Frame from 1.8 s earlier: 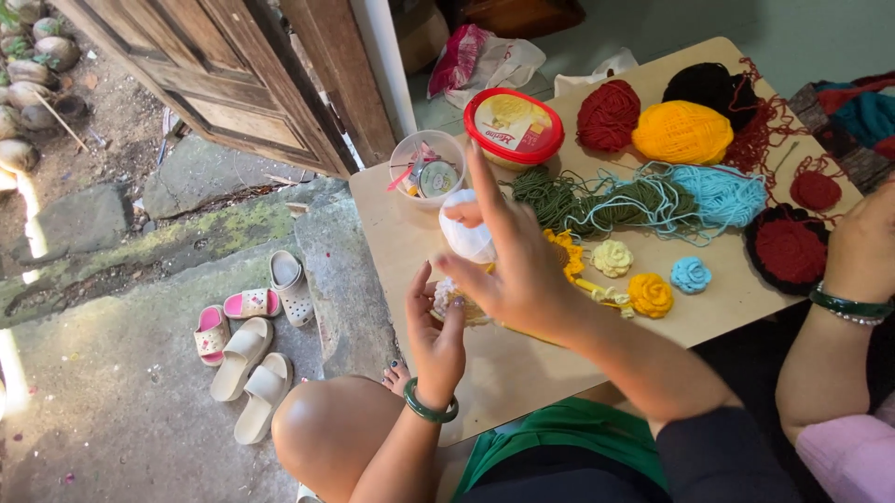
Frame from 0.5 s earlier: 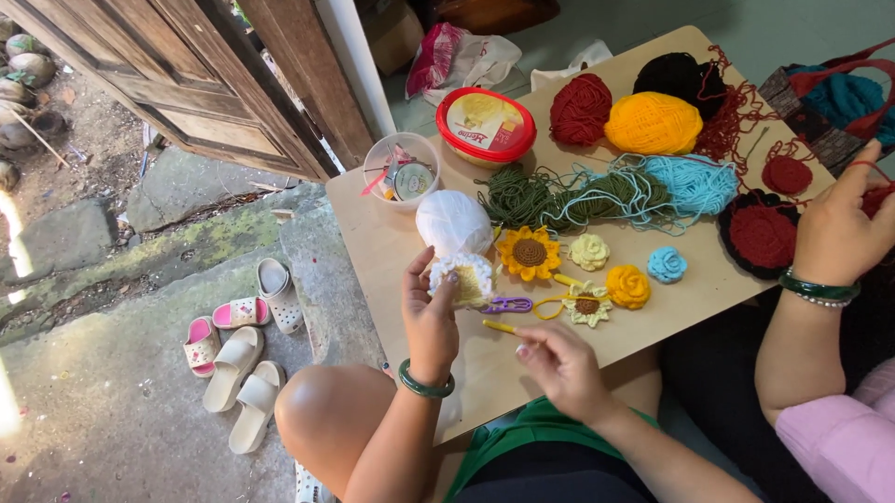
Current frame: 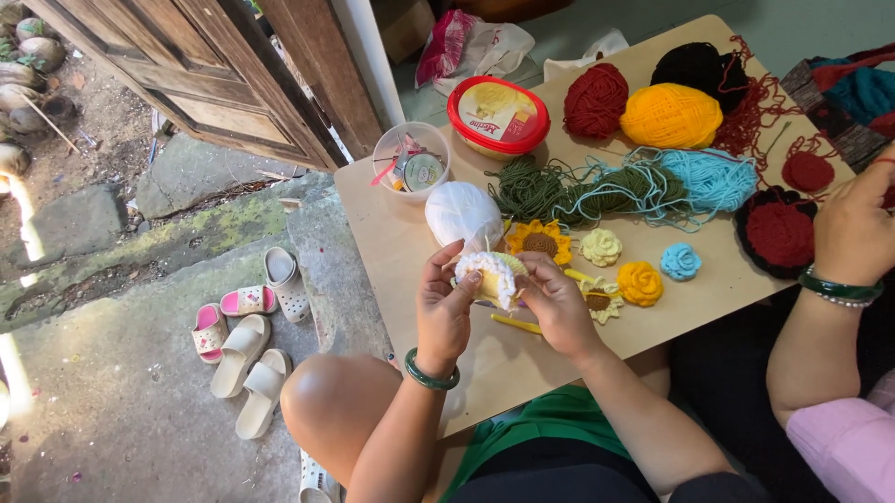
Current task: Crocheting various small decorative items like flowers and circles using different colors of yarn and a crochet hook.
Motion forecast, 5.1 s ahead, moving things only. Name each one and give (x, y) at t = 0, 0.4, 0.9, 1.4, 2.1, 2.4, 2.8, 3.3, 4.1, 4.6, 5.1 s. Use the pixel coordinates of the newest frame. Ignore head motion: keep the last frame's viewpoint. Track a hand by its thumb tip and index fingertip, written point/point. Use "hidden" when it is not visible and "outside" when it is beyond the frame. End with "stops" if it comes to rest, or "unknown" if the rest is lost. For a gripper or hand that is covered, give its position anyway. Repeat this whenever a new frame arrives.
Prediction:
pale yellow crocheted circle: (506, 277) (516, 255) (504, 224) (491, 223) (480, 228) (423, 127) (398, 251) (477, 257) (448, 271) (465, 276) (483, 279)
white-edged yellow crochet flower: (485, 277) (423, 278) (411, 278) (409, 282) (411, 281) (420, 281) (424, 292) (416, 288) (399, 286) stops
left hand: (474, 275)/(456, 245) (422, 276)/(402, 252) (418, 287)/(390, 258) (428, 298)/(398, 258) (432, 295)/(428, 263) (439, 293)/(440, 266) (441, 298)/(435, 263) (447, 295)/(440, 257) (430, 281)/(418, 257) (457, 289)/(455, 263) (454, 278)/(477, 274)
right hand: (513, 277)/(501, 278) (538, 246)/(528, 241) (526, 228)/(524, 223) (505, 237)/(507, 216) (495, 234)/(493, 210) (463, 135)/(458, 58) (437, 246)/(422, 176) (498, 266)/(488, 247) (477, 288)/(464, 269) (495, 263)/(486, 213) (497, 267)/(495, 263)

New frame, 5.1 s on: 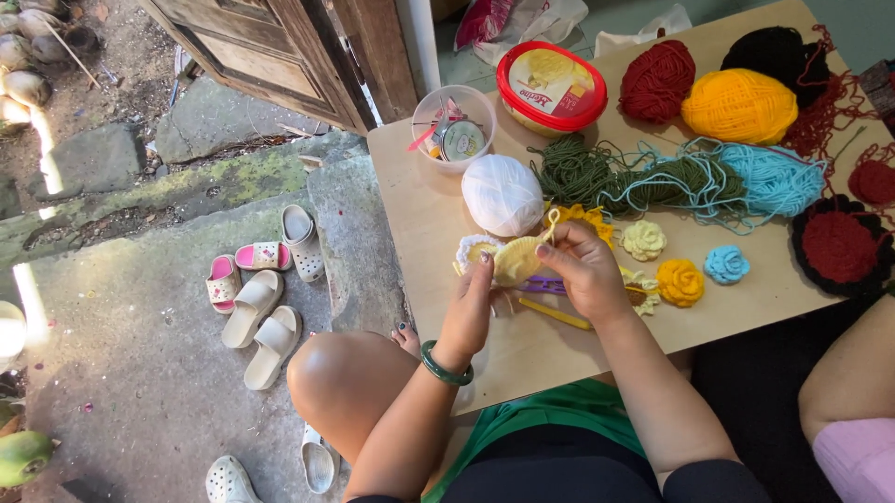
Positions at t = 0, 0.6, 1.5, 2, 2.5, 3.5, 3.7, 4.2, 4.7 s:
pale yellow crocheted circle: (519, 258) (510, 268) (506, 256) (513, 260) (527, 268) (514, 268) (520, 255) (504, 254) (490, 245)
left hand: (489, 255)/(512, 253) (484, 261)/(483, 254) (494, 271)/(474, 232) (496, 269)/(496, 237) (505, 271)/(514, 269) (517, 286)/(515, 271) (500, 299)/(492, 251) (488, 271)/(457, 239) (481, 266)/(452, 240)
right hand: (536, 248)/(534, 244) (518, 253)/(517, 256) (515, 266)/(527, 222) (528, 277)/(541, 228) (544, 244)/(543, 269) (518, 249)/(526, 268) (534, 235)/(532, 259) (548, 220)/(512, 238) (527, 242)/(525, 254)

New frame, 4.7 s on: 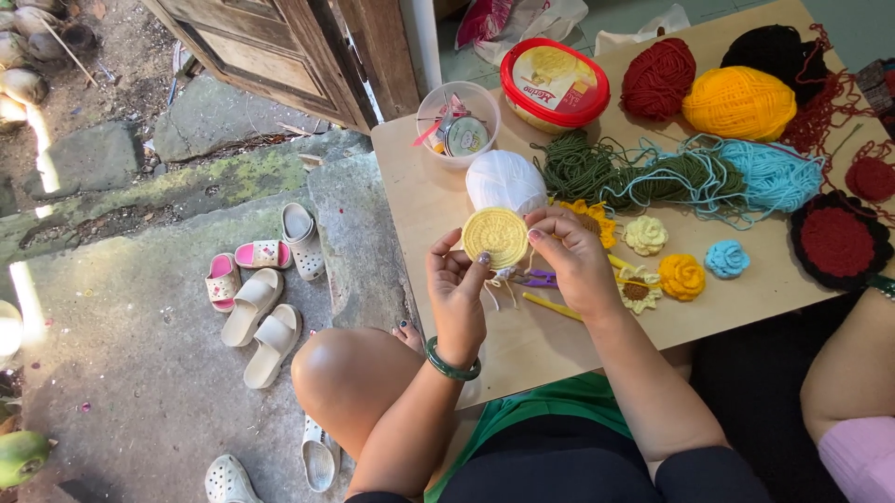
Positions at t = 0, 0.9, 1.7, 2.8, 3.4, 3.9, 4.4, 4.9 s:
pale yellow crocheted circle: (495, 238) (496, 239) (518, 279) (529, 292) (530, 289) (525, 287) (516, 274) (519, 256)
left hand: (485, 258)/(456, 233) (486, 261)/(456, 235) (507, 265)/(502, 248) (507, 269)/(510, 269) (513, 269)/(514, 268) (510, 263)/(510, 262) (500, 255)/(498, 247) (497, 260)/(474, 232)
right hand: (532, 234)/(529, 246) (536, 230)/(533, 245) (522, 262)/(527, 260) (522, 278)/(519, 242) (531, 263)/(538, 231) (531, 259)/(533, 227) (532, 260)/(535, 226) (539, 244)/(546, 221)

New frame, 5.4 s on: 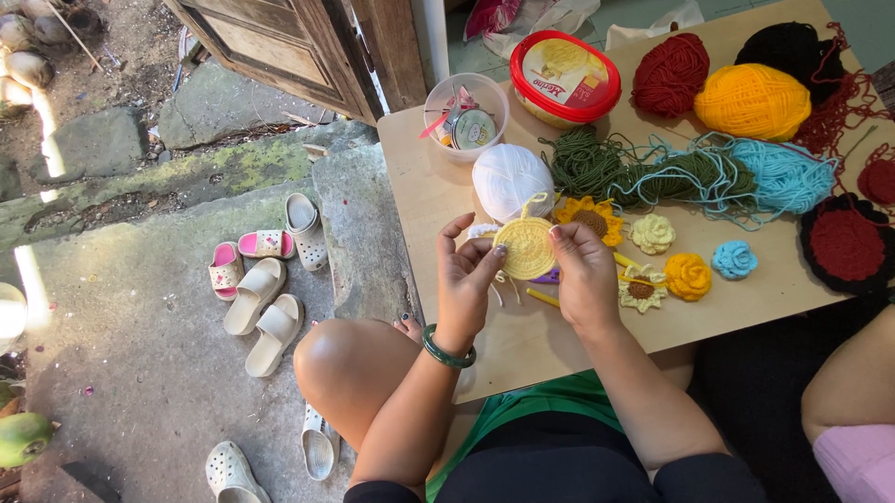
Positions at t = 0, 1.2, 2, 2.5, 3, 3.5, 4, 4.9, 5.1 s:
pale yellow crocheted circle: (526, 249) (542, 236) (513, 242) (522, 251) (513, 253) (515, 250) (513, 251) (529, 260) (521, 260)
left hand: (502, 253)/(471, 219) (497, 268)/(481, 230) (505, 267)/(499, 227) (505, 259)/(508, 239) (506, 257)/(526, 249) (518, 258)/(525, 249) (514, 264)/(523, 255) (537, 270)/(541, 252) (532, 274)/(529, 240)
right hand: (555, 226)/(546, 240) (580, 220)/(573, 231) (532, 272)/(542, 265) (539, 266)/(541, 265) (533, 266)/(533, 278) (533, 259)/(543, 255) (525, 265)/(542, 257) (535, 251)/(546, 273) (534, 246)/(547, 268)

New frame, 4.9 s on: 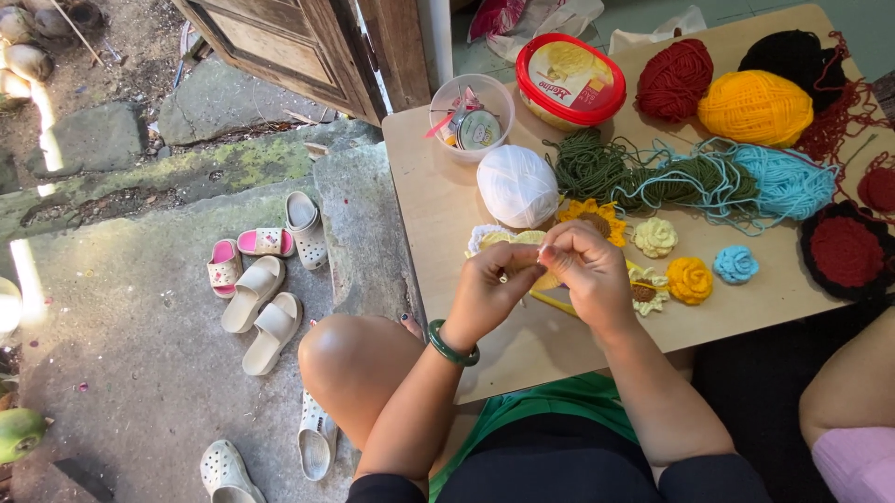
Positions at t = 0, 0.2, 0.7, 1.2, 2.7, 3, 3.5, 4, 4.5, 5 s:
pale yellow crocheted circle: (534, 258) (526, 258) (523, 248) (520, 250) (523, 263) (517, 257) (517, 249) (536, 249) (495, 226) (442, 250)
left hand: (542, 268)/(546, 250) (537, 272)/(534, 238) (532, 267)/(537, 255) (526, 268)/(510, 213) (482, 256)/(488, 220) (488, 254)/(483, 217) (490, 249)/(480, 216) (522, 274)/(530, 225) (484, 258)/(473, 205) (434, 259)/(437, 240)
right hand: (540, 249)/(551, 271) (540, 244)/(552, 267) (522, 267)/(533, 283) (540, 244)/(551, 258) (542, 272)/(540, 284) (547, 267)/(538, 252) (549, 244)/(542, 260) (564, 226)/(555, 261) (769, 240)/(768, 229) (657, 313)/(654, 306)

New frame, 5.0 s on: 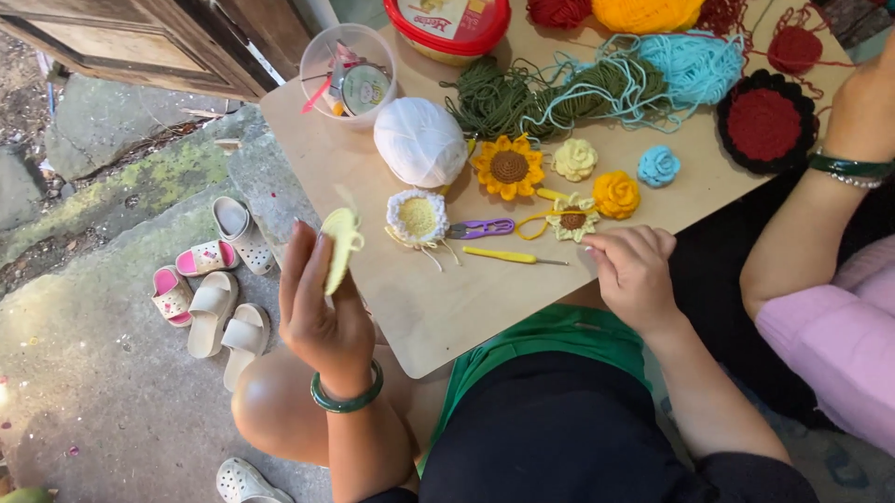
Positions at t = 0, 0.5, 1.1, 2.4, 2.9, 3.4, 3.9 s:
pale yellow crocheted circle: (338, 249) (352, 251) (387, 246) (447, 253) (445, 249) (433, 244) (430, 242)
yellow-handled crochet hook: (513, 257) (513, 257) (542, 268) (510, 285) stops
left hand: (334, 260)/(327, 241) (355, 271)/(337, 246) (368, 242)/(364, 229) (438, 263)/(383, 212) (438, 266)/(429, 227) (429, 261)/(412, 218) (430, 268)/(409, 217)
right hand: (590, 244)/(585, 238) (556, 275)/(573, 261) (581, 265)/(589, 264) (456, 234)/(453, 200) (471, 221)/(457, 204) (459, 247)/(451, 197) (471, 242)/(453, 199)

